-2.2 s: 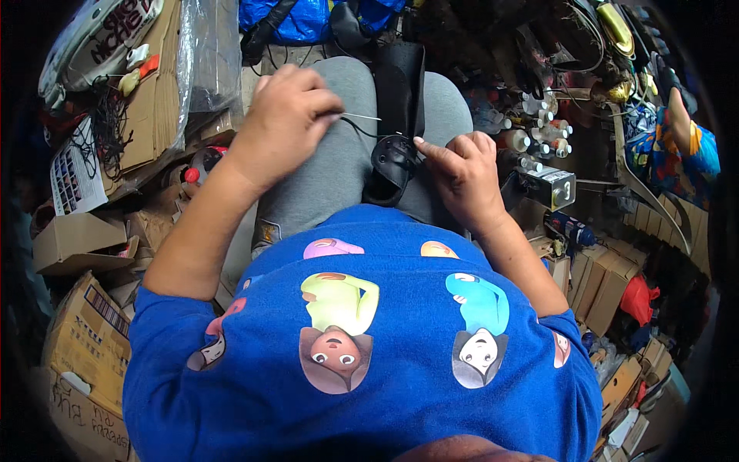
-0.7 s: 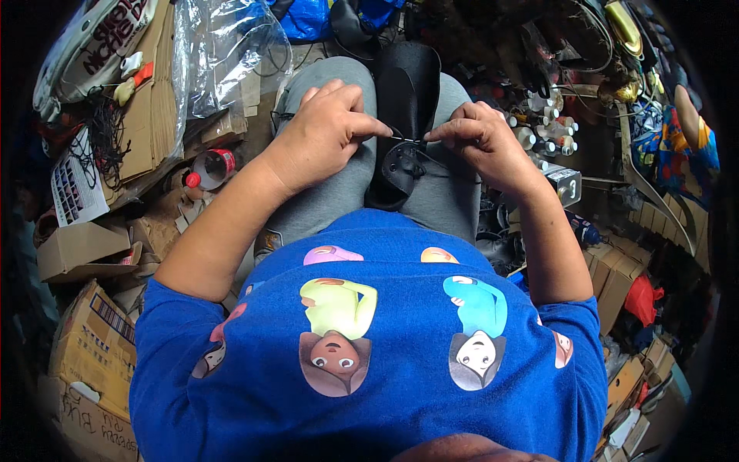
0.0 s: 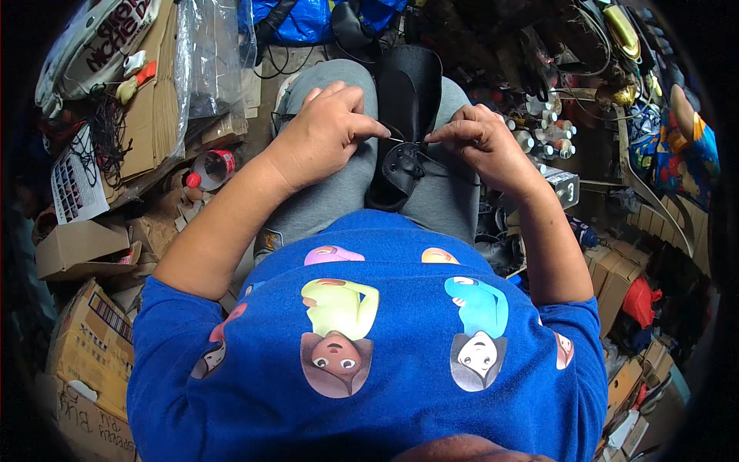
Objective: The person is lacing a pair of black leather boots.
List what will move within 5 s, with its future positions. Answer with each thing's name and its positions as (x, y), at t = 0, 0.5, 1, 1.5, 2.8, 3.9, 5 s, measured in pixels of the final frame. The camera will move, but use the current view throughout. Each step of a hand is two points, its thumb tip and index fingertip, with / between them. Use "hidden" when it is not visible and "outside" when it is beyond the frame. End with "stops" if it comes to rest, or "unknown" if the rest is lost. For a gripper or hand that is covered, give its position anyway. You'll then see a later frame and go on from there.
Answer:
black lace: (394, 131) (393, 129) (389, 124) (382, 120) (379, 122) (380, 114) (391, 139)
left hand: (358, 138)/(385, 133) (361, 136)/(384, 134) (368, 142)/(391, 139) (364, 148)/(387, 141) (361, 142)/(384, 137) (371, 160)/(387, 150) (369, 174)/(377, 156)
right hand: (457, 148)/(434, 139) (450, 149)/(432, 140) (444, 154)/(428, 143) (442, 158)/(428, 139) (455, 148)/(428, 143) (441, 162)/(426, 146) (442, 159)/(424, 140)

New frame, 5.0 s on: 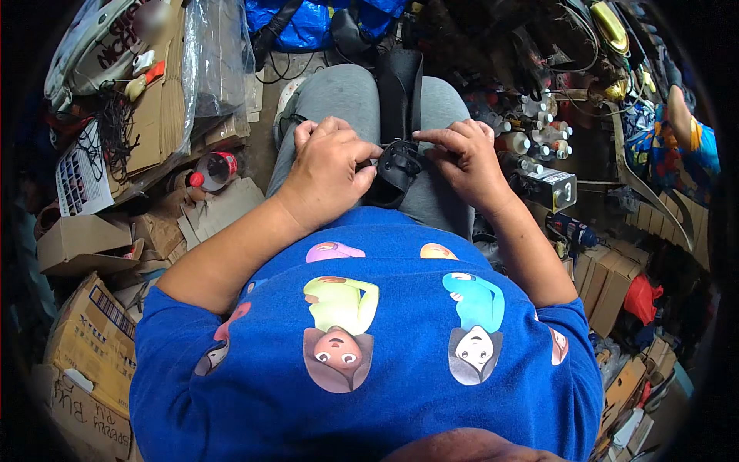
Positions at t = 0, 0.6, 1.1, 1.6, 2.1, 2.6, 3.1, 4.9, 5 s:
metal needle: (387, 147) (387, 139) (395, 136) (398, 135) (399, 139) (402, 140) (392, 139) (401, 138) (401, 137)
black lace: (387, 139) (386, 143) (376, 139) (375, 137) (297, 114) (297, 114) (377, 144) (293, 105) (293, 102)
left hand: (366, 172)/(373, 154) (357, 145)/(374, 139) (361, 135)/(379, 132) (369, 129)/(384, 130) (370, 145)/(385, 139) (377, 148)/(387, 143) (361, 147)/(376, 135) (367, 128)/(388, 132) (362, 134)/(384, 136)

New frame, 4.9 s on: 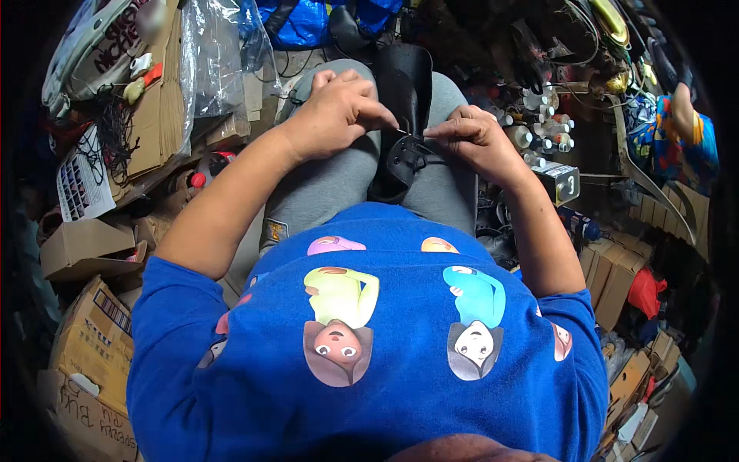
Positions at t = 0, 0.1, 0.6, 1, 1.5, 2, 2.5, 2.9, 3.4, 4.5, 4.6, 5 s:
metal needle: (403, 132) (402, 130) (404, 133) (405, 131) (401, 132) (399, 134) (401, 135) (386, 129) (402, 134) stops
black lace: (293, 100) (293, 97) (294, 104) (295, 105) (399, 117) (397, 117) (398, 119) (390, 118) (395, 121) (396, 125) (398, 125) (296, 112)
left hand: (369, 122)/(390, 126) (364, 128)/(386, 130) (372, 135)/(390, 132) (372, 132)/(390, 131) (370, 134)/(385, 133) (371, 138)/(384, 132) (371, 142)/(386, 134) (363, 142)/(376, 130) (365, 137)/(388, 131) (369, 142)/(390, 136) (372, 137)/(393, 131) (374, 135)/(397, 131)

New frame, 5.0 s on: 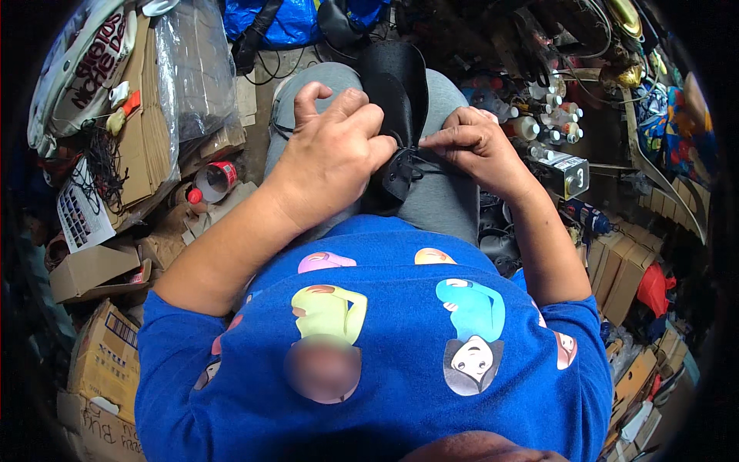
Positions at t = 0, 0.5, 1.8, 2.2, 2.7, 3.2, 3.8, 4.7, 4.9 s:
black leather boot upper: (397, 129) (395, 129) (394, 128) (391, 127) (389, 130) (389, 106) (405, 111) (360, 114) (359, 117)
metal needle: (399, 145) (399, 147) (393, 148) (379, 138) hidden hidden hidden hidden (230, 105)
black lace: (281, 129) (391, 131) (389, 131) (384, 128) (353, 140) (271, 155) (271, 155) (299, 109) (294, 122)
left hand: (364, 150)/(389, 144) (358, 151)/(384, 146) (367, 156)/(384, 149) (345, 140)/(360, 135) (328, 146)/(332, 133) (399, 201)/(374, 157) (393, 193)/(385, 163) (249, 98)/(240, 95) (221, 100)/(221, 91)
right hand: (435, 157)/(424, 148) (438, 155)/(425, 148) (440, 159)/(425, 148) (440, 149)/(418, 138) (408, 124)/(409, 75) (398, 127)/(418, 115) (417, 123)/(439, 122) (379, 112)/(399, 97) (396, 132)/(397, 120)

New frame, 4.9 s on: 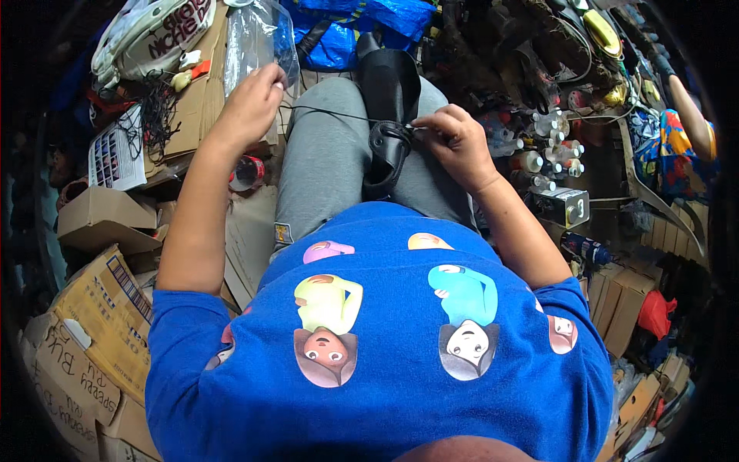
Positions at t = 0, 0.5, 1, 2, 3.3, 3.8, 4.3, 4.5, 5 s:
metal needle: (285, 92) (334, 106) (386, 124) hidden hidden hidden (376, 124) (371, 122) (381, 121)
black lace: (337, 113) (340, 114) (371, 107) (292, 94) (376, 112) (365, 97) (306, 81) (364, 107) (367, 104)
left hand: (280, 85)/(280, 80) (333, 134)/(342, 124) (353, 126)/(372, 118) (355, 118)/(380, 117) (364, 137)/(376, 128) (363, 137)/(373, 127) (357, 131)/(368, 119) (345, 133)/(357, 122) (345, 127)/(368, 115)
right hand: (417, 135)/(419, 124) (421, 154)/(404, 132) (437, 140)/(409, 131) (435, 135)/(408, 125) (424, 145)/(408, 131) (422, 143)/(405, 126) (422, 138)/(407, 124) (426, 138)/(406, 126) (438, 135)/(407, 125)

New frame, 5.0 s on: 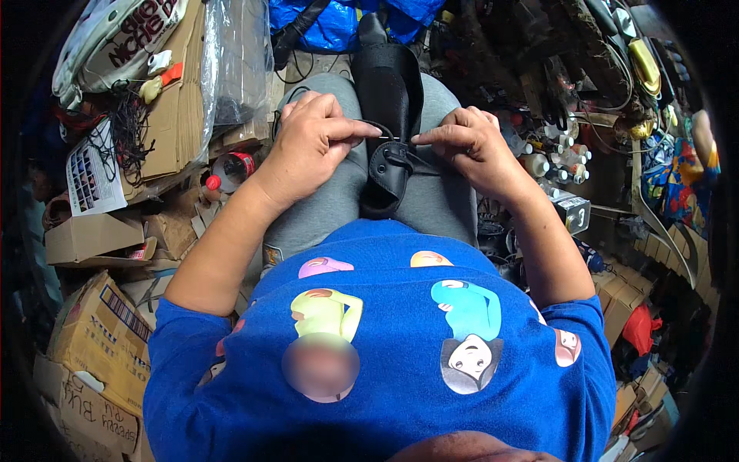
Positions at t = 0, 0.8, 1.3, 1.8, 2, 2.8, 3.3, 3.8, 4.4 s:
black lace: (375, 124) (374, 124) (378, 126) (298, 84) (282, 106) (283, 105) (385, 121) (313, 82) (315, 75)
left hand: (346, 143)/(375, 132) (346, 143)/(374, 139) (357, 147)/(379, 141) (356, 140)/(379, 137) (357, 127)/(383, 127) (345, 133)/(386, 137) (360, 137)/(381, 137) (365, 146)/(376, 130) (353, 134)/(370, 128)
right hand: (451, 154)/(418, 143) (446, 149)/(418, 143) (436, 151)/(415, 140) (439, 151)/(418, 143) (440, 147)/(417, 139) (435, 151)/(416, 142) (429, 158)/(415, 145) (435, 159)/(417, 139) (439, 148)/(419, 141)

